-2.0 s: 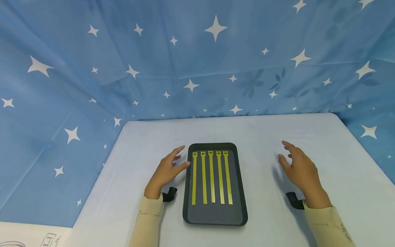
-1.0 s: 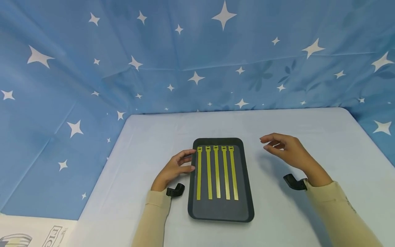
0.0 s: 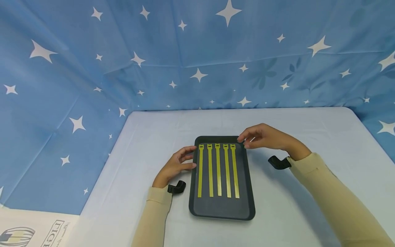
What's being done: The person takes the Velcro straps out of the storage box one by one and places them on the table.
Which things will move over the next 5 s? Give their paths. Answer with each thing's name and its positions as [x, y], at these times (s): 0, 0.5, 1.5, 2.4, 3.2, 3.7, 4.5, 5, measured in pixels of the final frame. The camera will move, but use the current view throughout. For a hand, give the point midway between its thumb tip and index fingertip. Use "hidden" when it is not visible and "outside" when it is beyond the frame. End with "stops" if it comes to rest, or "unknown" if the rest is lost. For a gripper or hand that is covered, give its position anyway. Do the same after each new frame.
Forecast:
yellow Velcro strap: [201, 171] [201, 171] [201, 171] [200, 170] [198, 166] [196, 142] [223, 132] [242, 136]
right hand: [246, 144] [233, 147] [210, 151] [202, 160] [203, 157] [205, 142] [225, 134] [243, 136]

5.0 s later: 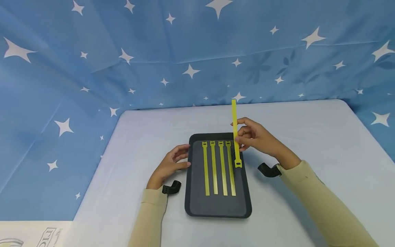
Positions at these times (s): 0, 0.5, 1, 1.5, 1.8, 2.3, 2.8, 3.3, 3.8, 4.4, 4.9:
yellow Velcro strap: [236, 134] [254, 138] [256, 149] [258, 156] [258, 157] [251, 161] stops
right hand: [237, 133] [254, 135] [257, 147] [258, 155] [257, 156] [262, 153] [260, 144] [255, 139] [244, 140] [234, 142] [225, 145]

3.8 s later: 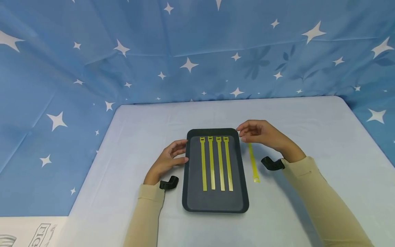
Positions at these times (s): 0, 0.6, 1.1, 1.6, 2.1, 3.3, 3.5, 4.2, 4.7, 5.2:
yellow Velcro strap: [204, 163] [204, 163] [204, 163] [204, 163] [204, 163] [201, 165] [200, 164] [200, 140] [210, 139] [223, 136]
right hand: [243, 136] [233, 138] [223, 141] [214, 143] [208, 147] [203, 154] [202, 154] [204, 141] [213, 140] [226, 135]

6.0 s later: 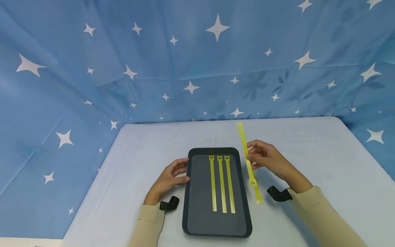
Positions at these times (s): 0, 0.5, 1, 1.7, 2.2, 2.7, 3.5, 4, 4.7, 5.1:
yellow Velcro strap: [246, 155] [259, 160] [266, 168] [269, 176] [262, 177] stops
right hand: [250, 153] [261, 157] [268, 167] [269, 173] [272, 171] [265, 159] [245, 156] [235, 156] [219, 160] [213, 164]

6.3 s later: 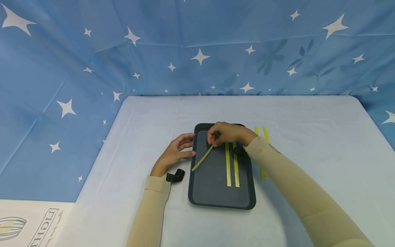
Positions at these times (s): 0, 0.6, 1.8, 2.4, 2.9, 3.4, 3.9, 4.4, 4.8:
yellow Velcro strap: [209, 151] [205, 127] [245, 131] [264, 134] [275, 140] [285, 145] [286, 149] [284, 154] [285, 154]
right hand: [215, 146] [217, 135] [246, 128] [266, 128] [278, 134] [288, 139] [289, 145] [286, 149] [287, 149]

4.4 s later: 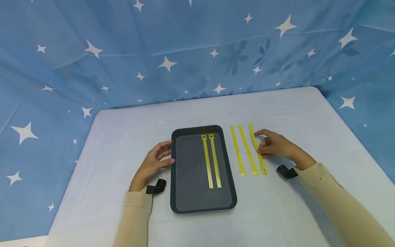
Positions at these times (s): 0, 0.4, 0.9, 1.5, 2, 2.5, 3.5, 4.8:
right hand: [259, 143] [260, 143] [260, 137] [252, 137] [241, 136] [227, 139] [212, 148] [206, 153]

